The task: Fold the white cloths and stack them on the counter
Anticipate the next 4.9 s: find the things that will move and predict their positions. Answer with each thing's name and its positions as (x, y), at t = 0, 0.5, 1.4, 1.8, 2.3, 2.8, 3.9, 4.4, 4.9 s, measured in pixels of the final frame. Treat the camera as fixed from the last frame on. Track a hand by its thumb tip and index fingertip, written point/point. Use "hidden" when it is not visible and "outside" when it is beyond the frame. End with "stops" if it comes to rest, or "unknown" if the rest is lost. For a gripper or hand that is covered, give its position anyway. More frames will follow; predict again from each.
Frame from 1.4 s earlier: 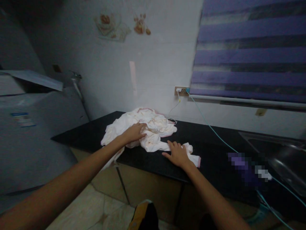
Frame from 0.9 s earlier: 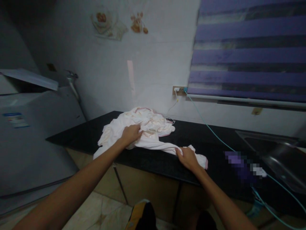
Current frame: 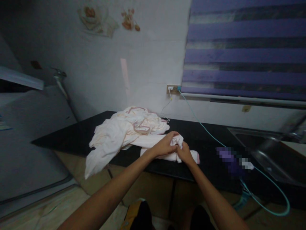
white pants with pink trim: (160, 146) (162, 143) (158, 146) (157, 146) (156, 149) (160, 147) (168, 155) (171, 152) (175, 149)
left hand: (177, 147)/(179, 136) (185, 165)/(185, 158) (134, 157)/(131, 161) (160, 159)/(162, 152) (179, 168)/(180, 166) (150, 152)/(140, 158) unknown
right hand: (175, 146)/(173, 141) (183, 140)/(182, 139) unknown

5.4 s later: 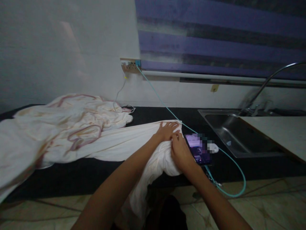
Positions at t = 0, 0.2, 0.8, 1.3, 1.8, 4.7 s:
white pants with pink trim: (139, 144) (140, 142) (136, 144) (133, 146) (139, 147) (134, 152)
left hand: (178, 133)/(181, 126) (178, 130)/(179, 126) (165, 121)/(169, 118) (164, 153)/(157, 147) (102, 157)/(94, 148) (96, 194)/(107, 196)
right hand: (174, 147)/(169, 138) (169, 153)/(168, 143) (168, 122)/(165, 120) (164, 127)/(163, 124) (164, 128)/(163, 123) (165, 127)/(166, 123)

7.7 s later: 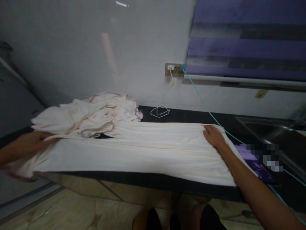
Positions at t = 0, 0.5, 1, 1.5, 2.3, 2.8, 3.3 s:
white pants with pink trim: (143, 152) (143, 152) (147, 151) (147, 150) (151, 148) stops
pile of white cloths with pink trim: (91, 115) (91, 115) (91, 115) (91, 115) (91, 115) (87, 116) (82, 117)

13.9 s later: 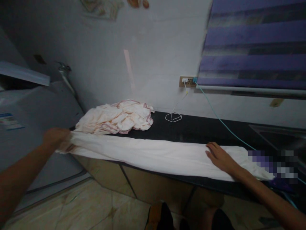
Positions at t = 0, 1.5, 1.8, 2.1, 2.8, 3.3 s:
white pants with pink trim: (155, 155) (163, 152) (165, 153) (168, 153) (168, 153) (173, 155)
right hand: (207, 151)/(204, 147) (213, 149)/(214, 139) (264, 177)/(258, 176) (264, 184)/(258, 183) (257, 179)/(266, 176) (249, 177)/(254, 167)

